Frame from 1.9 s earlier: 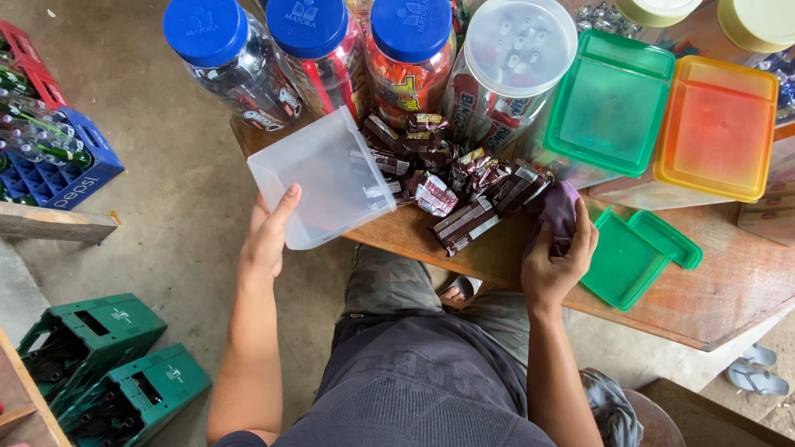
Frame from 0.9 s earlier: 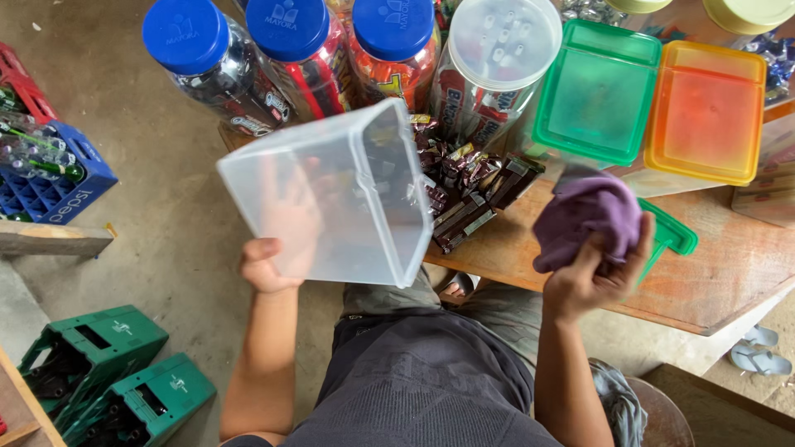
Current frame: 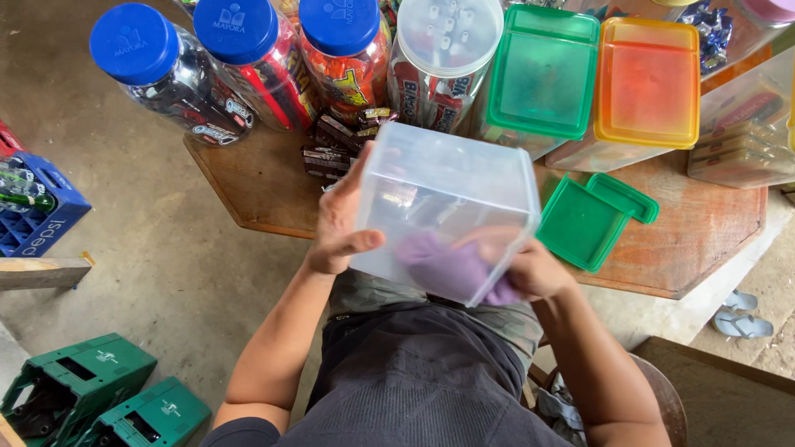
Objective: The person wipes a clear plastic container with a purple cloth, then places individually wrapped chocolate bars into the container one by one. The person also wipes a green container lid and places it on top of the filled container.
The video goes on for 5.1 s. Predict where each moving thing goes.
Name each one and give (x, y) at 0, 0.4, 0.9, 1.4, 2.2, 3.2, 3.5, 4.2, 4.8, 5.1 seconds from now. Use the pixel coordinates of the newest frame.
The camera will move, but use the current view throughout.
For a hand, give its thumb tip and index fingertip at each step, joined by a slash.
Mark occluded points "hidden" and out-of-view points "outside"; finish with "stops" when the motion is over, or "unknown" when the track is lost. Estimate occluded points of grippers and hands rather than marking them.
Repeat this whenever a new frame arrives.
clear plastic container: (445, 214) (486, 231) (481, 239) (466, 211) (488, 244) (481, 233) (490, 226) (489, 250) (470, 234) (452, 212)
purple cloth: (457, 266) (461, 262) (468, 240) (518, 237) (454, 250) (491, 222) (463, 235) (501, 249) (451, 260) (441, 243)
left hand: (381, 241)/(372, 148) (431, 276)/(423, 170) (446, 300)/(437, 180) (429, 277)/(403, 162) (443, 301)/(440, 205) (429, 259)/(425, 163) (439, 263)/(438, 160) (443, 299)/(449, 218) (395, 226)/(420, 170) (397, 219)/(395, 145)
right hand: (476, 248)/(453, 249) (455, 232)/(430, 228) (499, 216)/(471, 206) (558, 219)/(526, 193) (461, 256)/(439, 238) (522, 224)/(488, 207) (456, 222)/(437, 202) (618, 233)/(533, 231) (467, 321)/(433, 279) (499, 272)/(439, 259)

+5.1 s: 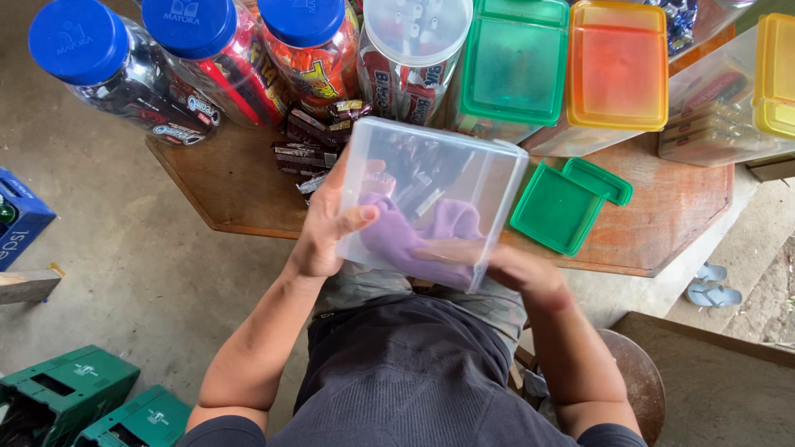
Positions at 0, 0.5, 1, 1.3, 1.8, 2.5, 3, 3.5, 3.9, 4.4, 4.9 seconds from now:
clear plastic container: (430, 204) (463, 218) (471, 224) (467, 222) (474, 210) (437, 199) (478, 217) (481, 227) (485, 222) (458, 215) (469, 237)
purple cloth: (420, 236) (419, 238) (443, 232) (437, 263) (440, 210) (519, 232) (439, 254) (489, 187) (443, 248) (536, 244) (493, 257)
left hand: (373, 215)/(367, 136) (416, 229)/(408, 147) (422, 265)/(413, 157) (416, 265)/(408, 161) (423, 244)/(414, 142) (393, 245)/(364, 147) (420, 266)/(414, 162) (429, 241)/(421, 151) (433, 249)/(429, 152) (410, 277)/(394, 170) (417, 295)/(410, 189)
right hand: (480, 263)/(420, 252) (421, 257)/(405, 246) (474, 218)/(438, 203) (438, 280)/(422, 274) (431, 244)/(420, 211) (554, 203)/(528, 183) (437, 266)/(413, 247) (478, 219)/(452, 194) (431, 252)/(416, 231) (558, 211)/(523, 181) (514, 227)/(484, 211)

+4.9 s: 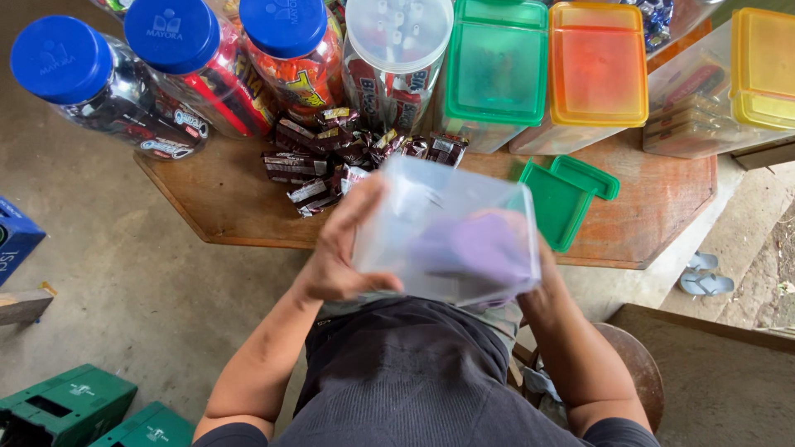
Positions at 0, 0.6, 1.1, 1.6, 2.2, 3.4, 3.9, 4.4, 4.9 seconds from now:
clear plastic container: (447, 231) (459, 230) (427, 212) (401, 193) (481, 225) (462, 209) (312, 207) (179, 192) (201, 179)
purple cloth: (475, 251) (446, 276) (531, 255) (588, 199) (653, 216) (679, 188) (635, 209) stops
left hand: (400, 293)/(385, 187) (406, 280)/(393, 179) (381, 260)/(352, 158) (345, 233)/(319, 146) (439, 236)/(431, 162) (410, 211)/(416, 141) (218, 313)/(228, 195) (124, 212)/(97, 175) (141, 183)/(129, 148)
right hand: (497, 220)/(467, 206) (442, 288)/(417, 264) (530, 227)/(511, 198) (634, 178)/(642, 156) (709, 200)/(723, 178) (660, 183)/(716, 170) (381, 271)/(377, 262) (228, 220)/(236, 186) (301, 213)/(287, 170)

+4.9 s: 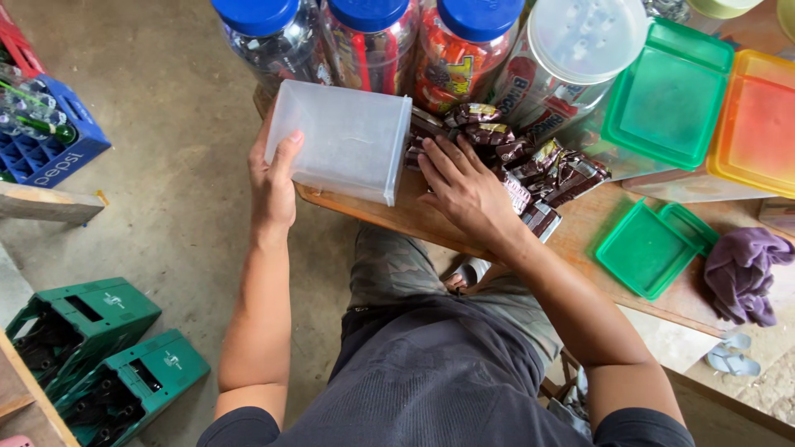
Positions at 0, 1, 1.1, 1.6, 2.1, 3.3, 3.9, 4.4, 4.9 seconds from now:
clear plastic container: (339, 142) (355, 154) stops
brown wrapped chocolate bar: (539, 222) hidden hidden hidden hidden (531, 247) (571, 230) (516, 236) (492, 242)
left hand: (295, 133)/(285, 93) (638, 293)/(657, 153) (681, 318)/(712, 196) (763, 338)/outside (755, 350)/outside (570, 286)/(595, 235) (468, 220)/(444, 164) (490, 241)/(487, 233) (462, 238)/(446, 240)
right hand: (420, 201)/(422, 155) outside outside outside outside (539, 284)/(545, 239) (627, 240)/(622, 220) (576, 234)/(572, 218) (556, 237)/(537, 230)

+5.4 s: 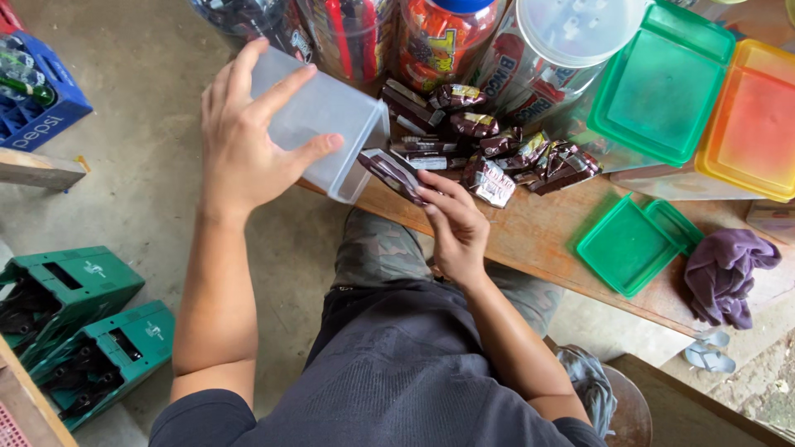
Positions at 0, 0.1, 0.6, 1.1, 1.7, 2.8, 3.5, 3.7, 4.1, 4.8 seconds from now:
clear plastic container: (317, 124) (312, 131) (312, 127) (341, 138) (339, 144) (325, 146) (348, 167) (361, 177) (324, 160) (329, 149)
brown wrapped chocolate bar: (395, 176) (379, 182) hidden hidden (350, 183) (393, 174) (364, 171) (351, 150) (314, 134) (311, 138)
left hand: (344, 139)/(309, 70) (334, 143)/(309, 80) (340, 133)/(314, 78) (377, 165)/(338, 88) (312, 208)/(319, 73) (375, 203)/(301, 163) (311, 154)/(288, 107) (310, 188)/(273, 127) (346, 197)/(269, 129) (355, 209)/(337, 137)
right hand: (427, 206)/(418, 191) (403, 213)/(390, 198) (360, 196)/(337, 179) (432, 193)/(424, 159) (438, 200)/(433, 173) (428, 175)/(422, 175) (403, 171)/(398, 171) (382, 171)/(374, 156) (346, 193)/(335, 166) (358, 195)/(336, 157)

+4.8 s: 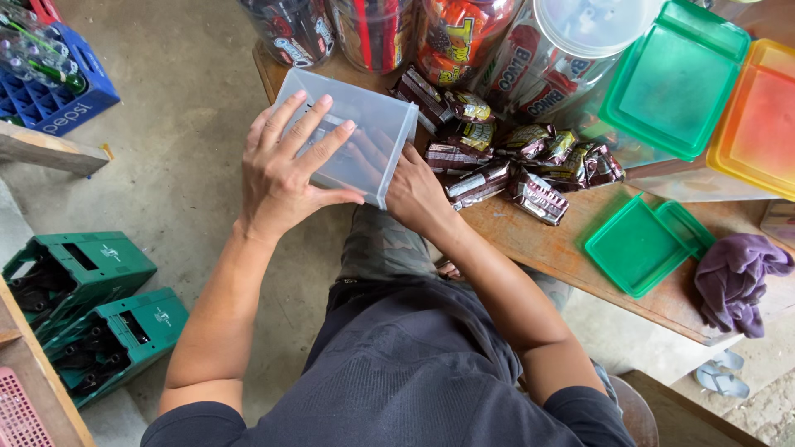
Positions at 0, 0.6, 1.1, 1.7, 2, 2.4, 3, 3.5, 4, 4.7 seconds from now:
clear plastic container: (343, 137) (354, 128) stops
brown wrapped chocolate bar: (325, 128) (351, 122) (355, 117) (357, 123) hidden hidden hidden hidden hidden hidden
brown wrapped chocolate bar: (478, 185) (501, 184) (499, 191) (424, 179) (371, 155) (368, 155) (362, 156) (356, 156) (358, 161) hidden
brown wrapped chocolate bar: (457, 156) (457, 156) (457, 156) (457, 156) (457, 156) (457, 156) (457, 156) (451, 154) (439, 176) hidden
left hand: (365, 197)/(351, 125) (379, 188)/(361, 117) (376, 190)/(361, 120) (372, 192)/(363, 127) stops
right hand: (369, 185)/(348, 147) (471, 198)/(480, 185) (479, 220)/(494, 206) (422, 189)/(429, 173) (367, 177)/(370, 148) (359, 183)/(342, 156) (362, 183)/(349, 154) (444, 186)/(443, 157) (444, 207)/(444, 173) (369, 173)/(359, 135)

